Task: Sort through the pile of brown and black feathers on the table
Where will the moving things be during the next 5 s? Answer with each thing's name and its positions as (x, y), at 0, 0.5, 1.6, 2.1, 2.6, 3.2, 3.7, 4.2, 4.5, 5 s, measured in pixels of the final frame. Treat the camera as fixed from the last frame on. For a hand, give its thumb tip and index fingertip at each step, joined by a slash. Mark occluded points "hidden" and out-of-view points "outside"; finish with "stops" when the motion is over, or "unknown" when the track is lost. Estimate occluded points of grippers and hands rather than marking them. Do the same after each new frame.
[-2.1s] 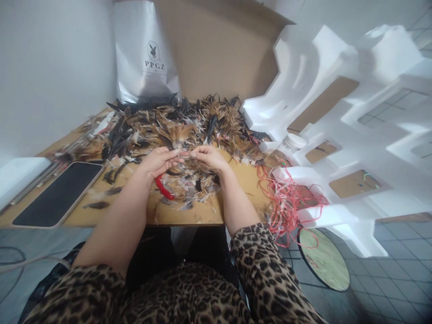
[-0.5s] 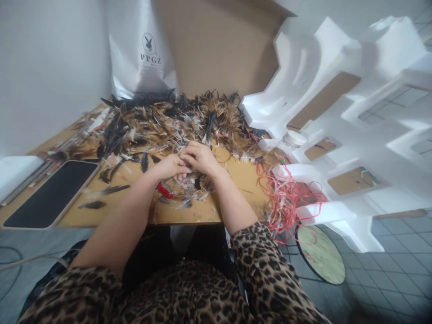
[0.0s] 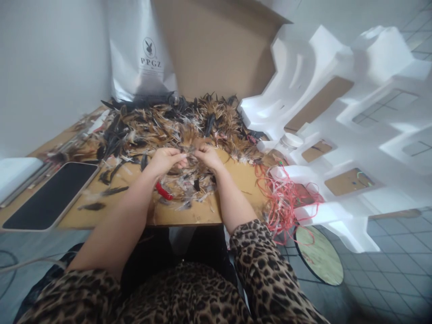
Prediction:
bunch of brown feathers: (190, 141) (180, 147) (180, 144) (172, 137) (183, 151) (180, 139) (184, 139) stops
left hand: (188, 156)/(186, 160) (180, 160)/(182, 163) (183, 155)/(180, 159) (176, 149)/(176, 151) (186, 169)/(185, 172) (183, 155)/(181, 156) (184, 155)/(184, 157) (186, 159)/(184, 161) (185, 154)/(185, 156) (184, 151)/(186, 153)
right hand: (191, 152)/(193, 154) (181, 159)/(181, 162) (185, 157)/(184, 161) (179, 154)/(179, 155) (186, 158)/(186, 160) (186, 152)/(189, 154) (185, 150)/(185, 153) (189, 150)/(191, 152) (187, 152)/(188, 154) (188, 152)/(186, 152)

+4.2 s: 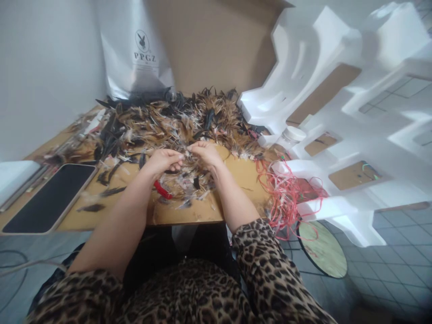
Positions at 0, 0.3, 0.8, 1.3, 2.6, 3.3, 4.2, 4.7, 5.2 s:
left hand: (185, 157)/(183, 159) (184, 152)/(184, 154) (182, 149)/(185, 151) (185, 157)/(184, 155) (183, 157)/(181, 156) (186, 158)/(183, 155) (182, 157)/(183, 152) stops
right hand: (187, 148)/(190, 149) (186, 149)/(187, 152) (187, 150)/(185, 150) (188, 153)/(188, 156) (186, 155)/(185, 156) (184, 155)/(181, 156) (184, 155)/(181, 154) (185, 155)/(184, 156) (193, 150)/(192, 152)

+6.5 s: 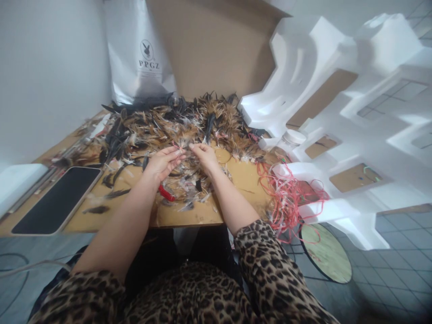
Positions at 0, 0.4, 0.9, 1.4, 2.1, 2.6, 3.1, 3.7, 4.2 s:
bunch of brown feathers: (183, 140) (187, 142) (186, 141) (186, 142) (189, 141) (245, 146) (246, 148) (247, 151) hidden
left hand: (181, 154)/(181, 150) (189, 158)/(185, 155) (188, 159)/(186, 157) (187, 156)/(184, 153) (185, 153)/(182, 150) (182, 151)/(180, 149) (179, 150)/(178, 149) (169, 144)/(169, 142) (161, 142)/(163, 142)
right hand: (191, 145)/(191, 150) (188, 149)/(194, 155) (188, 151)/(189, 152) (186, 151)/(192, 156) (190, 148)/(194, 154) (255, 144)/(255, 149) unknown

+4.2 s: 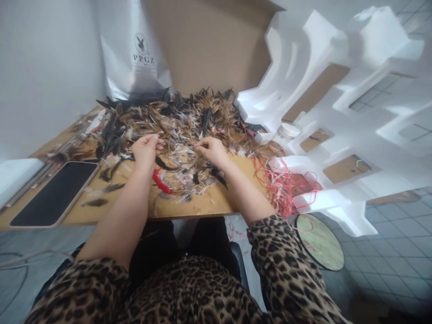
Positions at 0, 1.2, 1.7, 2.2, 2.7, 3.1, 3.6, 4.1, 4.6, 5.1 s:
small bunch of tan and white feathers: hidden (182, 140) (179, 139) (174, 138) stops
left hand: (157, 136)/(160, 136) (176, 146)/(176, 145) (178, 149)/(176, 145) (175, 147)/(174, 146) (173, 146)/(172, 144) (176, 147)/(176, 145) (176, 147)/(176, 146) stops
right hand: (200, 147)/(198, 148) (182, 144)/(184, 146) (178, 143)/(181, 145) (189, 149)/(190, 151) (189, 146)/(189, 149) (178, 138)/(180, 140) (176, 141)/(177, 142) (177, 144)/(177, 145) (179, 148)/(177, 149) (178, 145)/(178, 145)

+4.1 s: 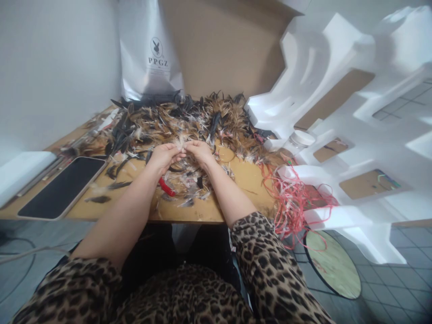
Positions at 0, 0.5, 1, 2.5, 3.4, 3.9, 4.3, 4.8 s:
small bunch of tan and white feathers: (181, 140) (181, 140) (182, 140) (183, 141) (163, 133) (166, 135) (172, 139) (179, 141)
left hand: (183, 149)/(182, 150) (183, 150)/(182, 150) (183, 150)/(182, 150) (185, 152)/(183, 150) (168, 141)/(168, 140) (171, 141)/(170, 142) (176, 146)/(175, 145) (182, 149)/(182, 147)

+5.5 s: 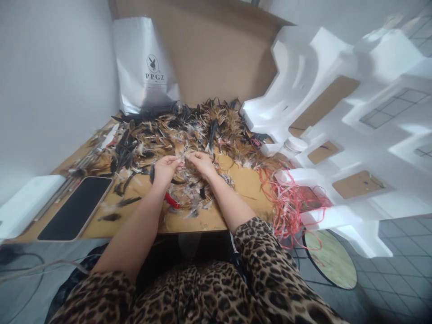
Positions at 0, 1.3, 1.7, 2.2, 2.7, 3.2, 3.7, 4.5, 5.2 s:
small bunch of tan and white feathers: (181, 155) (181, 153) (181, 154) (183, 155) (183, 154) (164, 147) (157, 149) (173, 152) (181, 153)
left hand: (182, 160)/(179, 159) (183, 162)/(181, 161) (183, 162)/(181, 160) (182, 160)/(179, 159) (185, 163)/(184, 162) (170, 155)/(169, 155) (163, 152)/(161, 153) (177, 158)/(176, 158) (183, 161)/(182, 161)
right hand: (186, 156)/(187, 160) (184, 161)/(187, 162) (185, 159)/(186, 155) (185, 156)/(190, 162) (185, 158)/(190, 162) (187, 157)/(188, 157) (180, 167)/(181, 168) (187, 157)/(188, 158) (185, 160)/(185, 159)

